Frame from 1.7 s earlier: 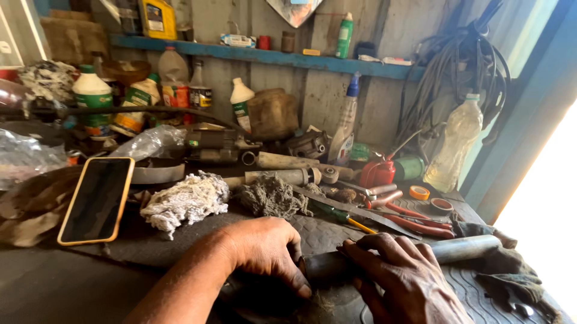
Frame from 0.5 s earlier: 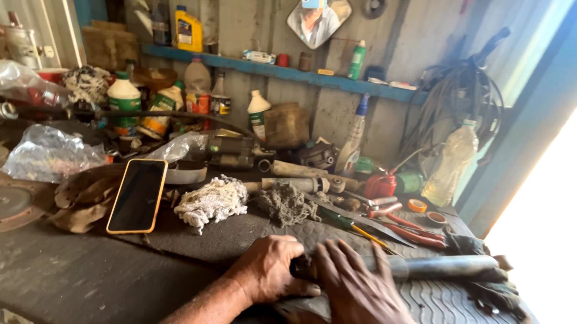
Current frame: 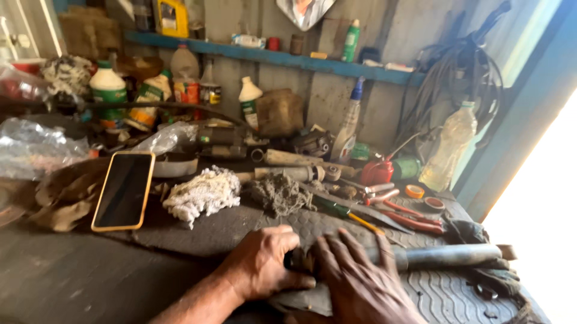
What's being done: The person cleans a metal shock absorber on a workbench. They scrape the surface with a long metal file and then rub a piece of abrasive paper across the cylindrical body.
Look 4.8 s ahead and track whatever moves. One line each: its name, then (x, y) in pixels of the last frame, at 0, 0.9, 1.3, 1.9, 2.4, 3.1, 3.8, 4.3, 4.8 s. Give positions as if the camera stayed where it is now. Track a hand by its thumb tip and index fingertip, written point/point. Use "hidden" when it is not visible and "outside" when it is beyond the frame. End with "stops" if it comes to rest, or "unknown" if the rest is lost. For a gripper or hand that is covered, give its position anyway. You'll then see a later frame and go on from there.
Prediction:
dark grey metal shock absorber: (399, 259) (399, 254) (395, 257) (400, 260) (403, 262) (410, 269) (409, 272) (408, 270) (404, 269)
piece of grey abrasive paper: (307, 300) (336, 292) hidden hidden hidden hidden hidden hidden hidden
left hand: (312, 285)/(288, 259) (315, 283)/(298, 255) (313, 283)/(296, 257) (315, 288)/(294, 258) (316, 281)/(298, 265) (315, 299)/(301, 265) stops
right hand: (303, 301)/(322, 241) (334, 289)/(343, 235) (320, 292)/(313, 248) (304, 298)/(316, 243) (376, 288)/(357, 242) (334, 290)/(328, 248) (365, 315)/(365, 247) (374, 290)/(359, 248) (377, 296)/(363, 257)

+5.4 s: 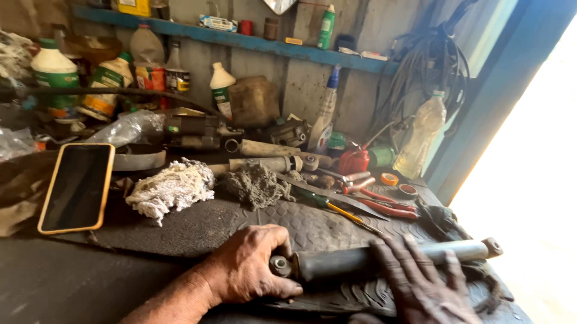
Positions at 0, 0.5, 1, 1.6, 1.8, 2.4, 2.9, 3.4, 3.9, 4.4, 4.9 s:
dark grey metal shock absorber: (386, 258) (387, 260) (389, 261) (387, 263) (391, 259) (391, 256) (389, 258) (388, 256) (384, 250) (359, 251) (360, 244)
left hand: (295, 291)/(280, 258) (296, 275)/(284, 245) (294, 287)/(288, 259) (293, 286)/(291, 258) (294, 283)/(290, 256) (294, 279)/(288, 254) (292, 280)/(289, 255) (295, 278)/(293, 254) (292, 262)/(283, 239) (253, 219)/(235, 235) (346, 264)/(333, 221)
right hand: (378, 286)/(370, 244) (303, 281)/(299, 236) (349, 301)/(365, 235) (339, 280)/(335, 233) (333, 282)/(320, 235) (363, 276)/(355, 237) (362, 290)/(359, 237) (365, 286)/(380, 227) (425, 278)/(454, 212) (375, 287)/(399, 227) (388, 257)/(414, 219)

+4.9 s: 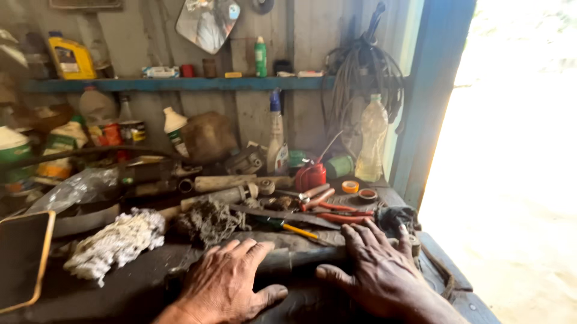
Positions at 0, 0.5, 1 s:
left hand: (280, 286)/(267, 243) (276, 285)/(262, 252) (276, 287)/(260, 256)
right hand: (323, 269)/(351, 223) (313, 295)/(298, 247) (289, 298)/(296, 246)

